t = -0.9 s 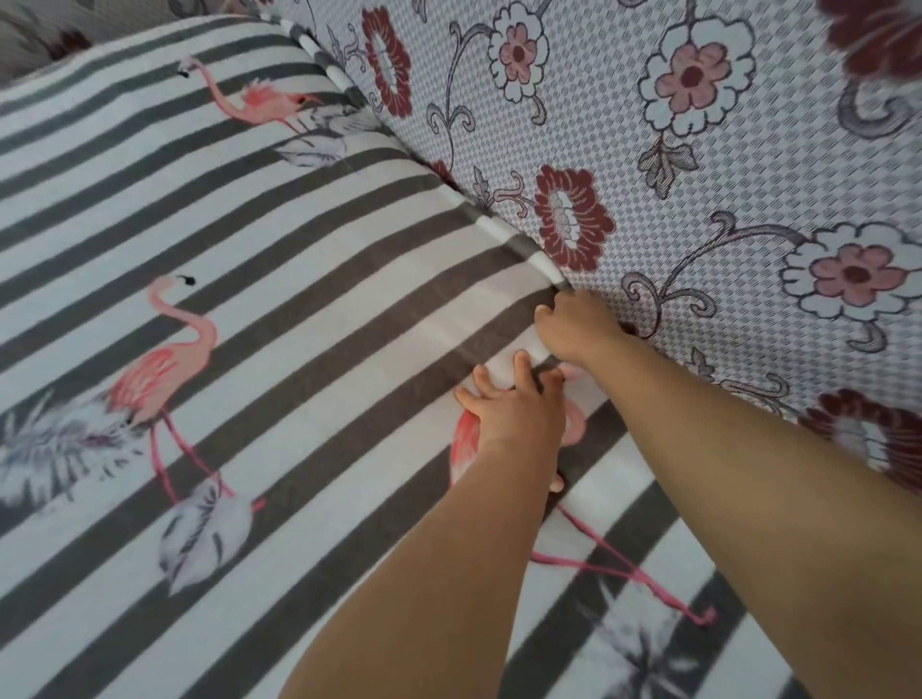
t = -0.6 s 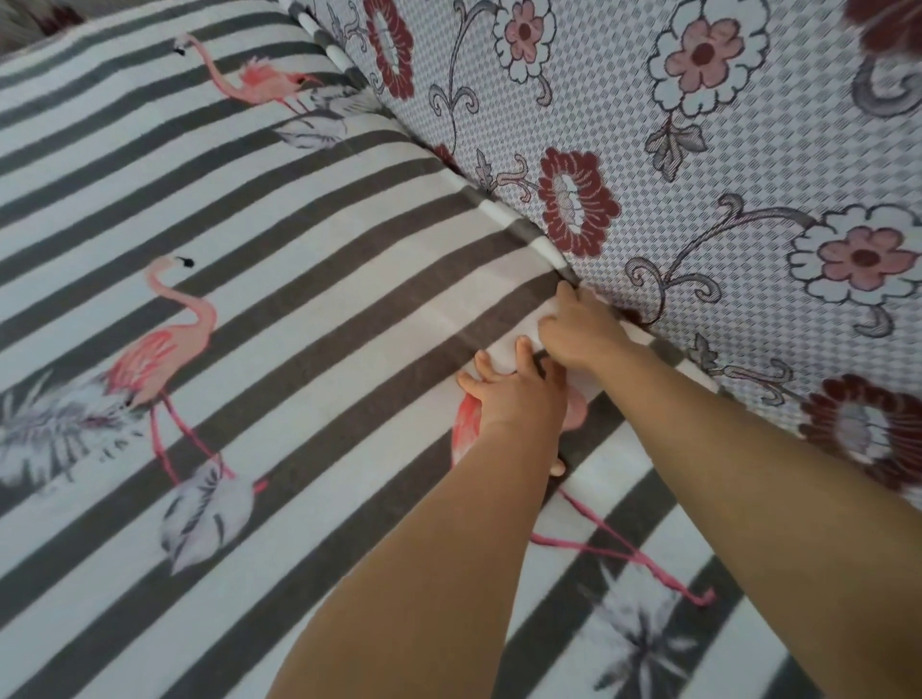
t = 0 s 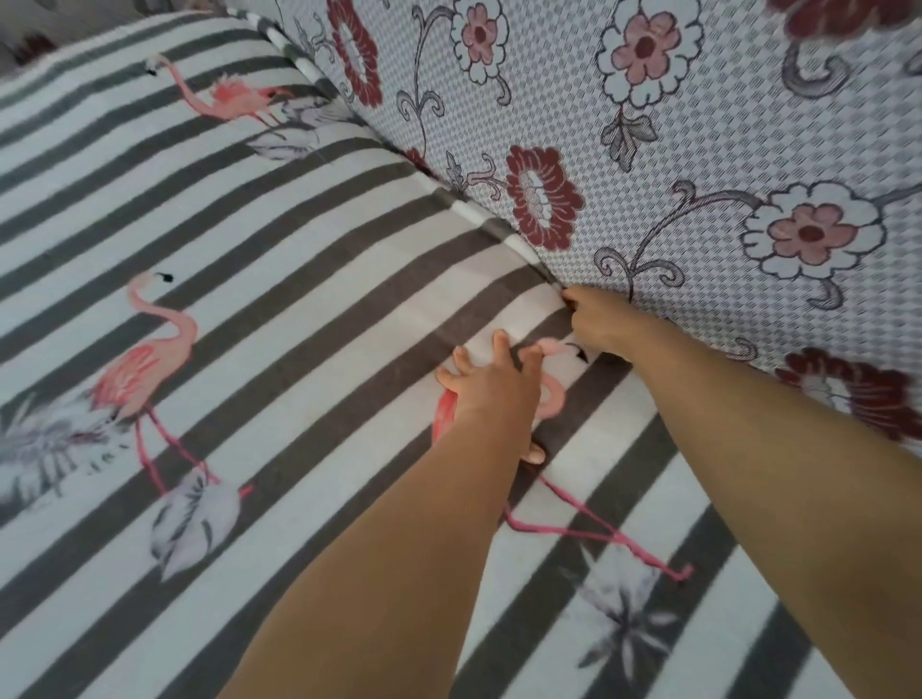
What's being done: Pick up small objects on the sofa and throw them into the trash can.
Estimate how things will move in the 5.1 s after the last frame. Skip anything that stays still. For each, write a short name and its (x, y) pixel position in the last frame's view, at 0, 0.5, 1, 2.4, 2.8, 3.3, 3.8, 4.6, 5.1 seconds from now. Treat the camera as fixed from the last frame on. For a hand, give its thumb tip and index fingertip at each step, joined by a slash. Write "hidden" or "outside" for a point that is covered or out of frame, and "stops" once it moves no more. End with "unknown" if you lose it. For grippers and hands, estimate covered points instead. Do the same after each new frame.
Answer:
striped flamingo blanket: (281, 368) (350, 373) (372, 371) (449, 392) (463, 519) outside outside hidden hidden
left hand: (518, 442)/(525, 345) (530, 449)/(528, 345) (537, 451)/(528, 351) (513, 250)/(497, 224) (517, 416)/(528, 365) outside outside unknown
right hand: (582, 317)/(564, 297) (619, 361)/(607, 327) (607, 380)/(616, 340) (596, 394)/(609, 347) (601, 387)/(612, 343) outside outside unknown

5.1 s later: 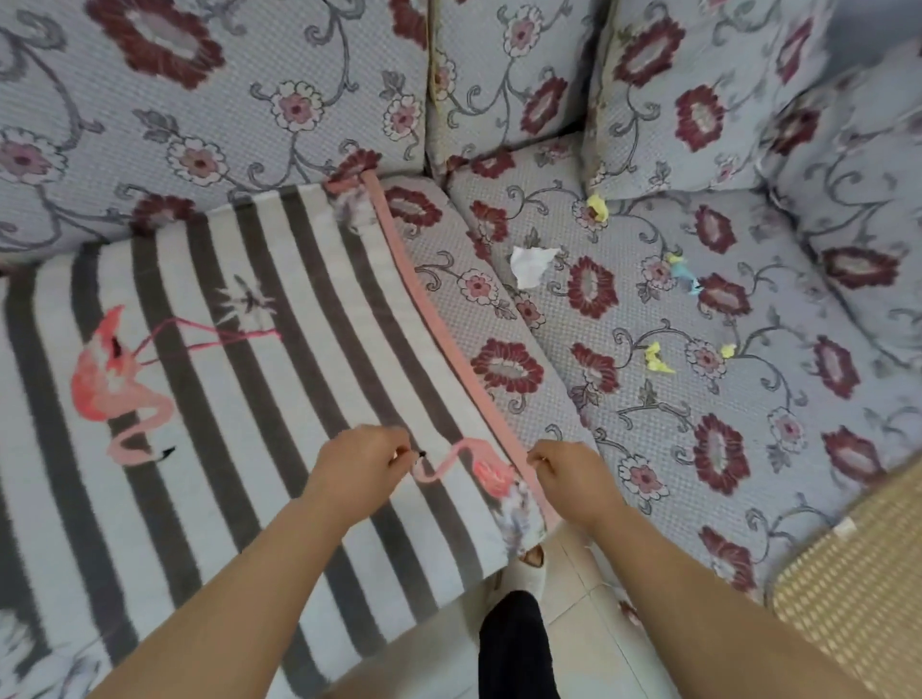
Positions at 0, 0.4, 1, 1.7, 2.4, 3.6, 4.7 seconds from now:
striped flamingo blanket: (230, 432) (298, 382) (160, 402) stops
white tissue: (532, 265) (532, 265) (532, 265) (562, 267) (597, 237) (565, 288) outside
left hand: (412, 447)/(398, 463) (465, 351)/(436, 345) (517, 305)/(508, 304) (581, 267)/(575, 257) (606, 217)/(611, 205) (575, 273)/(570, 284) outside
right hand: (542, 457)/(530, 460) (517, 440)/(517, 433) (633, 368)/(625, 346) (730, 362)/(725, 338) (674, 279)/(659, 265) (644, 320)/(630, 318) outside

